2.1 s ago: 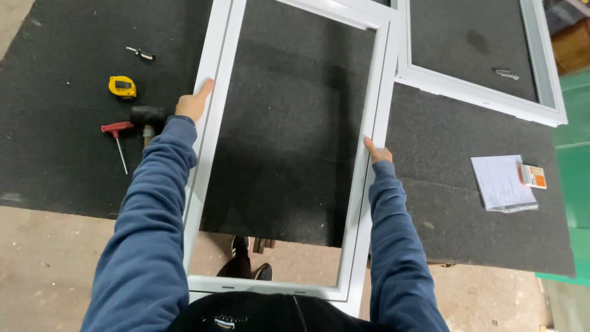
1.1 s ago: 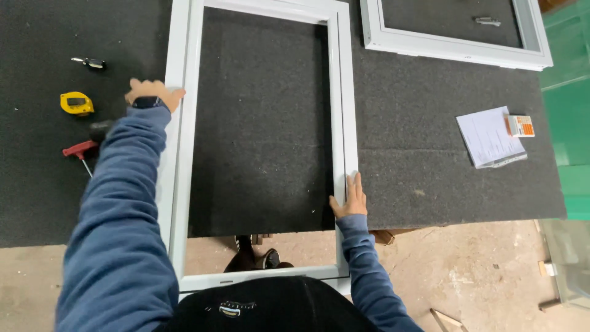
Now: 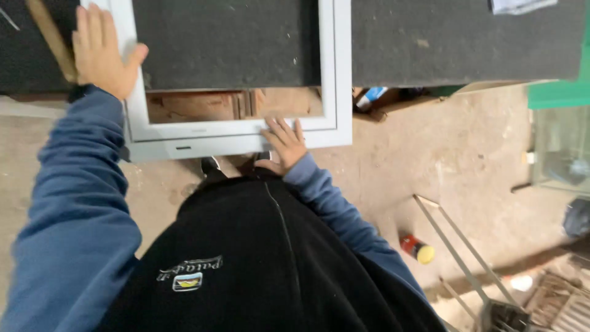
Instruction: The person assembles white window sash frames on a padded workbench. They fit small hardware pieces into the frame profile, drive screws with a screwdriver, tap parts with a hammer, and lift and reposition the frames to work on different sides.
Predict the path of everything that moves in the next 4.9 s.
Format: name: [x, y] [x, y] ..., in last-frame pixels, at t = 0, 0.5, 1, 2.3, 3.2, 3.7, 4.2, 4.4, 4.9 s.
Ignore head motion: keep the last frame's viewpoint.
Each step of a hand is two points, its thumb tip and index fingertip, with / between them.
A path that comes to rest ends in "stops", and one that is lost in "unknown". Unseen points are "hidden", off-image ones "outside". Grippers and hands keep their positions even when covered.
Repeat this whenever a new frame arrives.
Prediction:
white window frame with hinged sash: [230, 32] [239, 52] [235, 57] [236, 52] [227, 41] [220, 19] outside outside outside
left hand: [148, 57]/[113, 22] [127, 60]/[99, 32] [107, 77]/[100, 75] [225, 155]/[202, 133] [219, 155]/[190, 119] [222, 159]/[196, 120] [116, 107]/[100, 114] [121, 108]/[132, 115] [138, 138]/[141, 116]
right hand: [261, 164]/[268, 130] [258, 168]/[264, 132] [240, 155]/[244, 119] [266, 158]/[283, 121] [275, 156]/[291, 118] [278, 155]/[293, 115] [331, 110]/[353, 90] [334, 105]/[349, 93] [361, 98]/[366, 90]

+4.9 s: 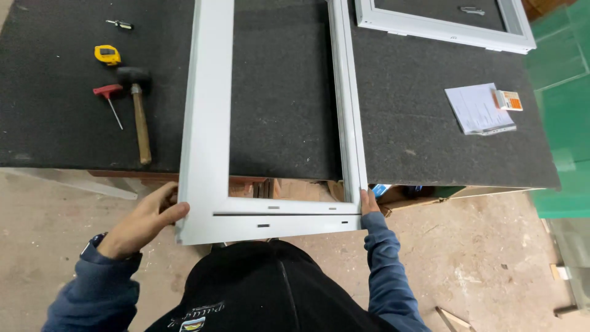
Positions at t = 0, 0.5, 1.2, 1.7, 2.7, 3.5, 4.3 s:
white window frame with hinged sash: [277, 92] [318, 89] [424, 111] [338, 94] [301, 74] [286, 82] [287, 79]
left hand: [186, 202]/[187, 189] [262, 73]/[315, 55] [457, 10]/outside outside [352, 15]/[341, 5] [293, 211]/[294, 186] [293, 206]/[293, 184]
right hand: [363, 190]/[367, 184] [340, 244]/[363, 195] [386, 241]/[426, 237] [307, 228]/[343, 220] [339, 192]/[375, 182] [349, 204]/[357, 196] [354, 206]/[337, 204]

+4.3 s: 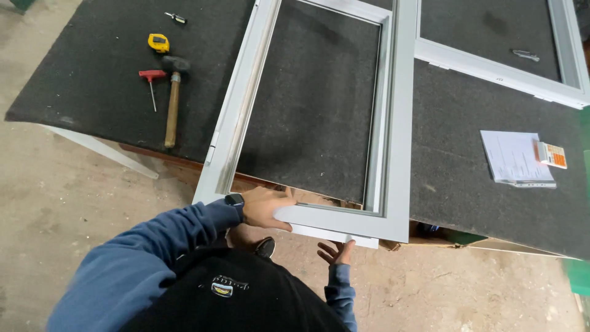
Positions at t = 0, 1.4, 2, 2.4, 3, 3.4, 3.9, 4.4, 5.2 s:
white window frame with hinged sash: [313, 101] [227, 90] [227, 104] [229, 96] [229, 96] [229, 96] [229, 96] [226, 108] [227, 108]
small black-handled screwdriver: [176, 18] [176, 18] [176, 18] [176, 18] [176, 18] [201, 77] [239, 164] [226, 154] [227, 148]
left hand: [287, 230]/[292, 208] [7, 151]/[10, 151] [31, 160]/[41, 179] [143, 81]/[143, 78] [178, 35]/[180, 15] [185, 33]/[185, 27] [229, 156]/[229, 145] [211, 137]/[212, 128] [211, 137]/[210, 132]
right hand: [354, 241]/[339, 234] [247, 227]/[256, 209] [244, 228]/[257, 208] [248, 205]/[258, 188] [305, 166]/[307, 157] [271, 139]/[271, 132] [247, 168]/[242, 169] [228, 147]/[227, 150] [222, 137]/[228, 144]

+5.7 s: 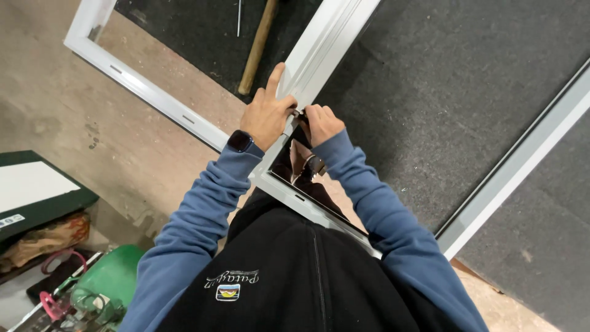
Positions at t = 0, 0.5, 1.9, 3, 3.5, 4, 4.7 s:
white window frame with hinged sash: [323, 51] [322, 53] [317, 52] [316, 51] [318, 50] [319, 46] [326, 33]
small black-handled screwdriver: [301, 116] [303, 117] [304, 111] [305, 106] [304, 109] [306, 108] [320, 100]
left hand: [291, 111]/[291, 105] [289, 111]/[291, 104] [296, 101]/[298, 94] [297, 104]/[297, 96] [296, 102]/[297, 94] [295, 102]/[298, 94] [282, 105]/[300, 68]
right hand: [296, 117]/[305, 109] [299, 121]/[307, 110] [312, 102]/[305, 111] [302, 106]/[301, 112] [310, 100]/[305, 116] [312, 102]/[306, 112] [317, 107]/[325, 99]

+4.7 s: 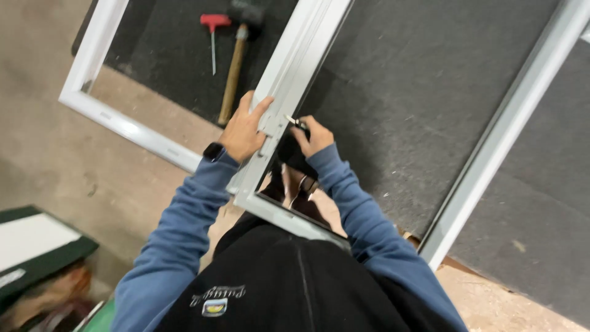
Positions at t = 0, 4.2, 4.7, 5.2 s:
white window frame with hinged sash: [297, 65] [314, 35] [313, 31] [312, 28]
small black-handled screwdriver: [298, 124] hidden hidden outside
left hand: [260, 131]/[271, 97] outside unknown

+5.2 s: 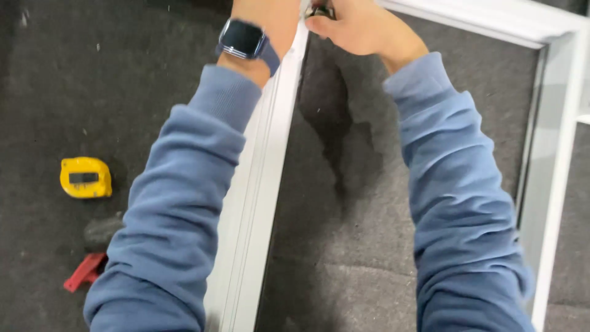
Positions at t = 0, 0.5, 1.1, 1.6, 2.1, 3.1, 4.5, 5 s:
white window frame with hinged sash: [258, 184] [260, 167] [258, 158] [258, 159] [261, 160] [259, 152] stops
small black-handled screwdriver: [319, 11] [312, 12] [315, 5] [312, 12] [320, 8] outside outside outside
left hand: [291, 7]/[291, 3] outside outside outside [288, 0]/outside [287, 7]/outside [285, 3]/outside outside
right hand: [314, 15]/[318, 24] [319, 3]/[315, 26] [310, 20]/[318, 9] outside/[317, 24] [324, 1]/[321, 7] outside outside outside

